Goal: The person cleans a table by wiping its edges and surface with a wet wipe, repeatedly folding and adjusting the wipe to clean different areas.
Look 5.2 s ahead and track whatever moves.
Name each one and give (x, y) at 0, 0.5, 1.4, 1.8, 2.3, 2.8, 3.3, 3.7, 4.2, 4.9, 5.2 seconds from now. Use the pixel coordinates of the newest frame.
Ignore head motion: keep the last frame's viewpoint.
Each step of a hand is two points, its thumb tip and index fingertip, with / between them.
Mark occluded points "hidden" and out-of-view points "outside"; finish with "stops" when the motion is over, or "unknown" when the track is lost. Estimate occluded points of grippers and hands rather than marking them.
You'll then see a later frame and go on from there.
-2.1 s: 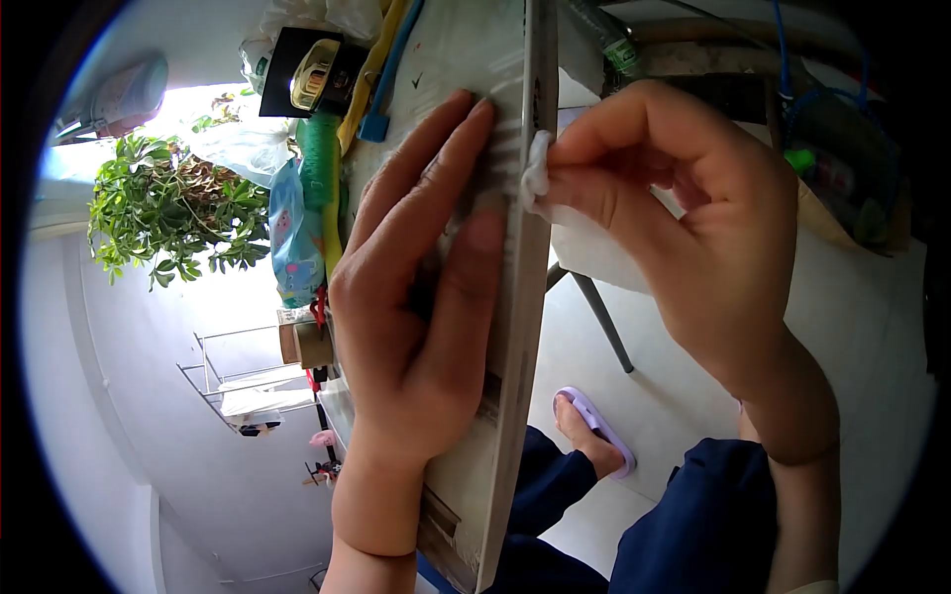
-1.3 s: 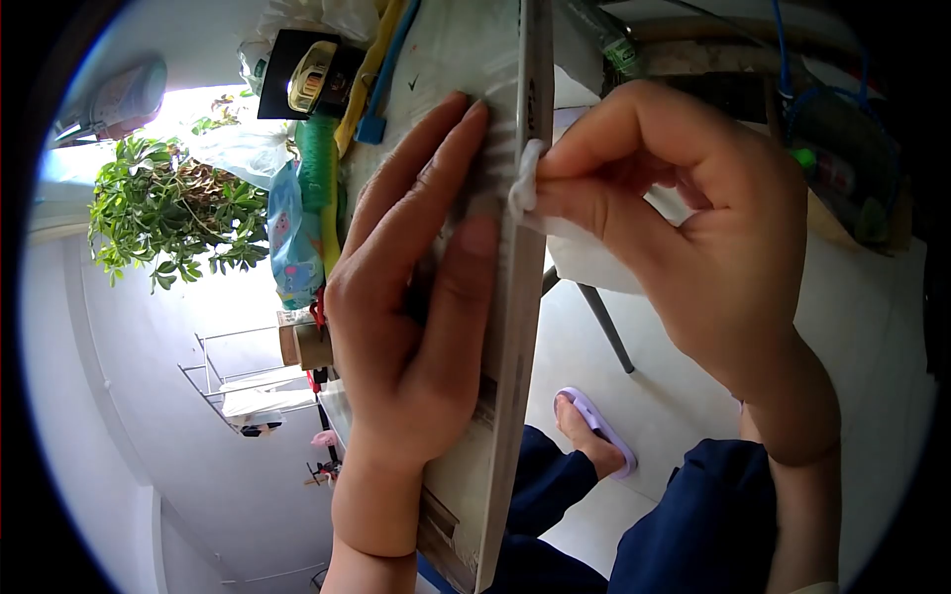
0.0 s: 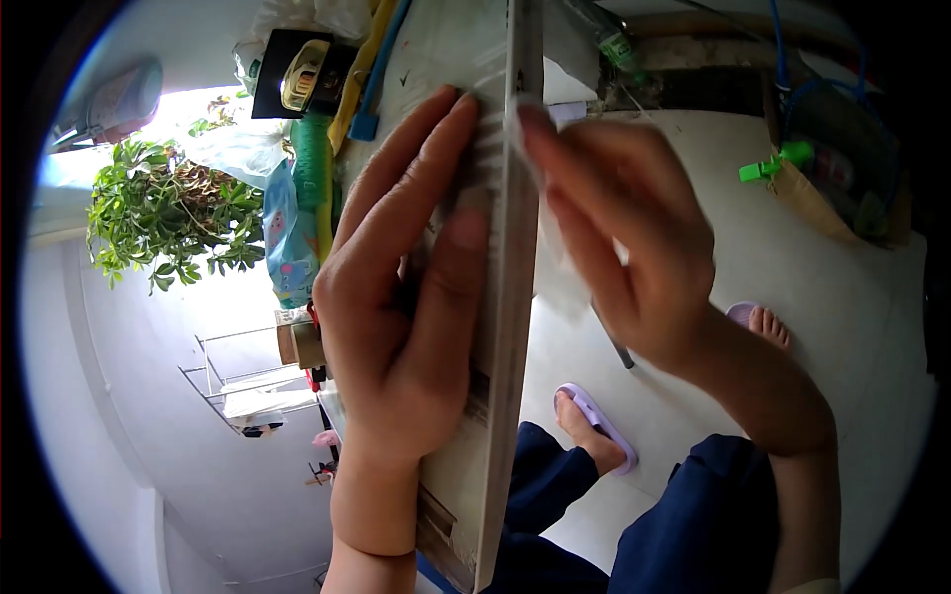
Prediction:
white wet wipe: (560, 275) (574, 282) (584, 180) (591, 202) (605, 227) (607, 201) (605, 193) (584, 181) (591, 190) stops
left hand: (459, 229)/(458, 108) (472, 199)/(468, 91) (451, 211)/(455, 105) (455, 220)/(457, 108) (452, 217)/(458, 108) (456, 209)/(458, 113) (453, 211)/(459, 107) stops
right hand: (548, 227)/(499, 154) (519, 335)/(458, 301) (585, 143)/(545, 96) (565, 154)/(548, 112) (549, 145)/(542, 110) (546, 129)/(554, 94) (523, 132)/(529, 110) (544, 126)/(536, 88) (548, 119)/(547, 90) (550, 118)/(549, 95) (543, 116)/(541, 89)

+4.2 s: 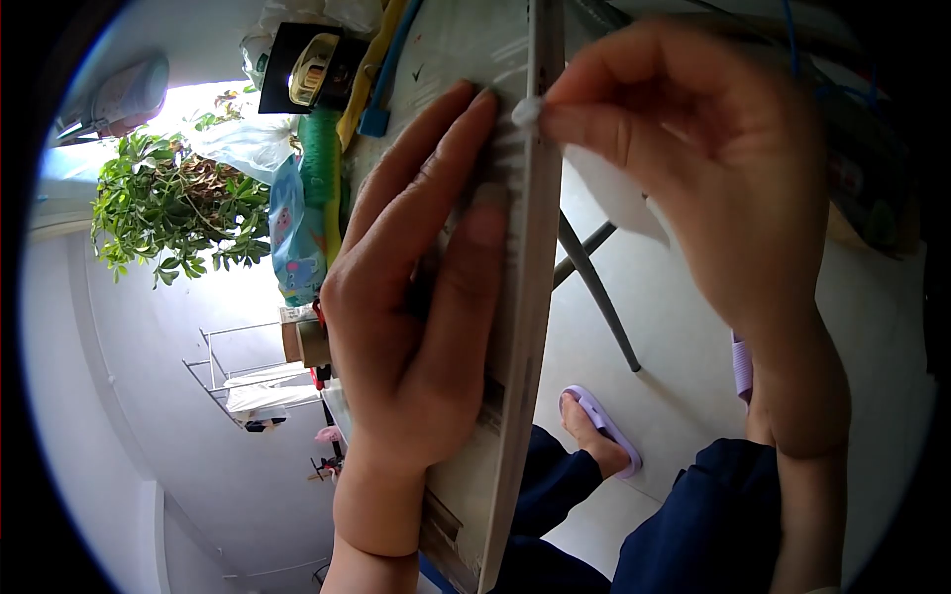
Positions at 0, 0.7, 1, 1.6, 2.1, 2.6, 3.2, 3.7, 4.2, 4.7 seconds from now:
white wet wipe: (612, 193) (612, 203) (609, 198) (609, 199) (610, 189) (607, 185) (619, 200) (613, 215) (603, 214) (596, 213)
right hand: (570, 118)/(569, 88) (571, 117)/(571, 93) (563, 114)/(561, 86) (564, 115)/(567, 85) (575, 115)/(575, 82) (573, 118)/(576, 89) (554, 126)/(556, 96) (576, 134)/(565, 94) (571, 135)/(570, 99) (562, 120)/(547, 98)

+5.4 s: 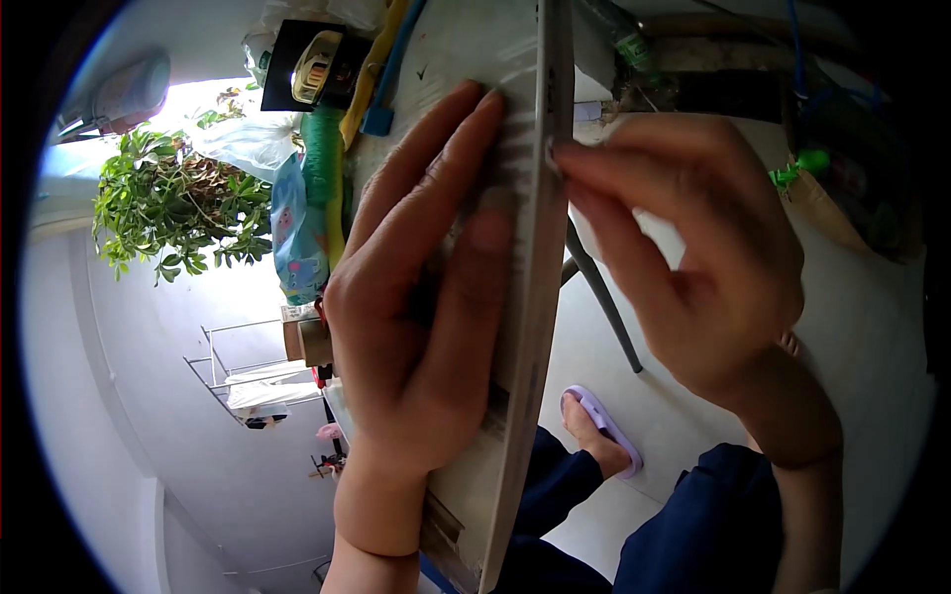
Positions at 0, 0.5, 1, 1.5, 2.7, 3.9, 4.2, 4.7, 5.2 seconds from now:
white wet wipe: (657, 235) (664, 209) (665, 206) (649, 269) (720, 330) (527, 554) (533, 466) (517, 478) (548, 457)
left hand: (478, 215)/(481, 117) (484, 213)/(485, 111) (468, 216)/(481, 104) (485, 207)/(488, 95) (465, 279)/(431, 125) (556, 538)/(580, 462) (452, 510)/(494, 393) (508, 448)/(453, 328) (489, 397)/(505, 271)
right hand: (588, 182)/(567, 141) (586, 170)/(567, 128) (584, 167)/(562, 123) (592, 192)/(556, 155) (844, 255)/(759, 111) outside outside/(648, 530) (340, 563)/(475, 389) (570, 486)/(532, 463)

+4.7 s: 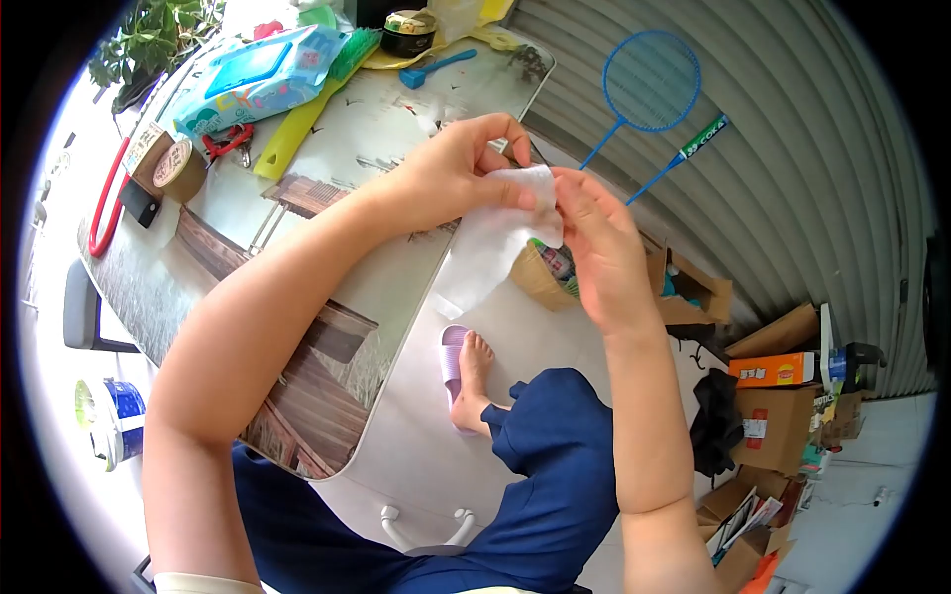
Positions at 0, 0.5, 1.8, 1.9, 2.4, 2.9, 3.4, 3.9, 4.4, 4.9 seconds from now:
white wet wipe: (498, 233) (509, 227) (520, 137) (517, 146) (505, 172) (500, 174) (497, 191) (494, 190) (503, 171) (502, 162)
left hand: (531, 199)/(517, 171) (519, 191)/(533, 169) (490, 157)/(487, 138) (489, 156)/(487, 136) (490, 159)/(494, 130) (488, 158)/(494, 131) unknown
right hand: (568, 177)/(538, 180) (555, 201)/(551, 194) (520, 144)/(522, 134) (511, 156)/(515, 142) (513, 163)/(515, 144) (513, 162)/(514, 145) (513, 164)/(512, 152) (508, 169)/(509, 156) (509, 166)/(514, 144) (498, 184)/(506, 155)

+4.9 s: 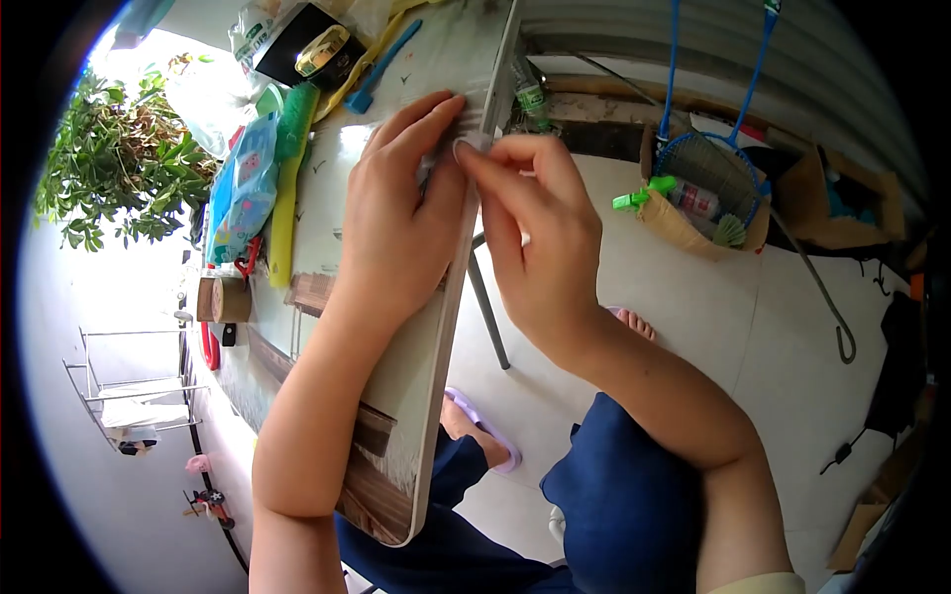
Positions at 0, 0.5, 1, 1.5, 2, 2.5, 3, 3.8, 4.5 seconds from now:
white wet wipe: (478, 146) (515, 146) (513, 154) (505, 176) (501, 118) (506, 154) (508, 162) (542, 149) (503, 126)
right hand: (497, 175)/(474, 133) (507, 95)/(505, 77) (509, 102)/(512, 93) (502, 138)/(496, 116) (497, 142)/(499, 120) (499, 136)/(501, 115) (500, 132)/(501, 113) (505, 117)/(504, 101) (503, 119)/(504, 103)

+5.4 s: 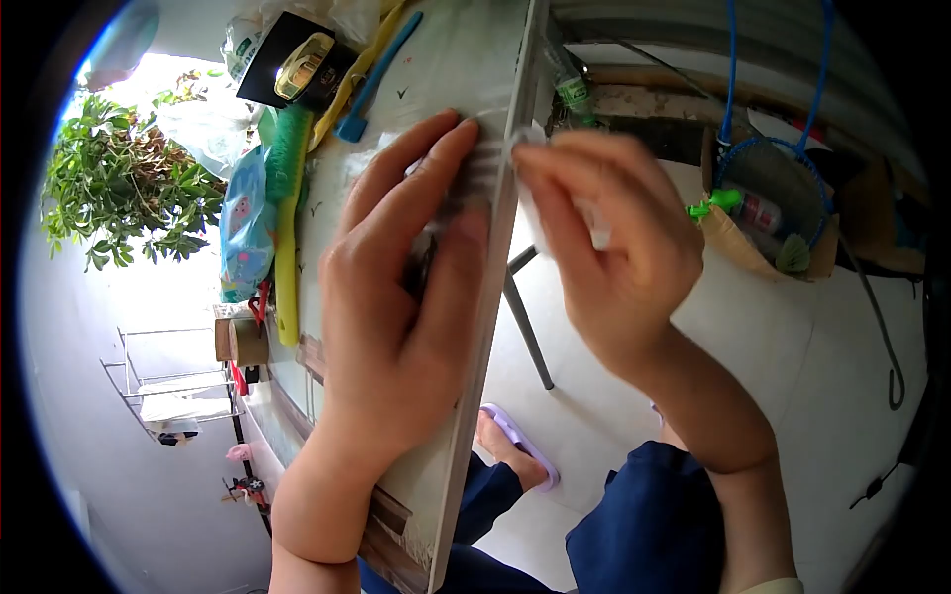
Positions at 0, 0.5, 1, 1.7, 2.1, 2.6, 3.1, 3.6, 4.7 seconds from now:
white wet wipe: (535, 186) (533, 165) (539, 142) (533, 157) (545, 209) (536, 158) (527, 177) (522, 212) (537, 166)
right hand: (528, 161)/(530, 134) (533, 152)/(531, 127) (530, 148)/(532, 121) (531, 157)/(530, 126) (527, 162)/(523, 135) (541, 194)/(519, 150) (526, 228)/(511, 171) (524, 234)/(516, 149) (558, 152)/(528, 62)

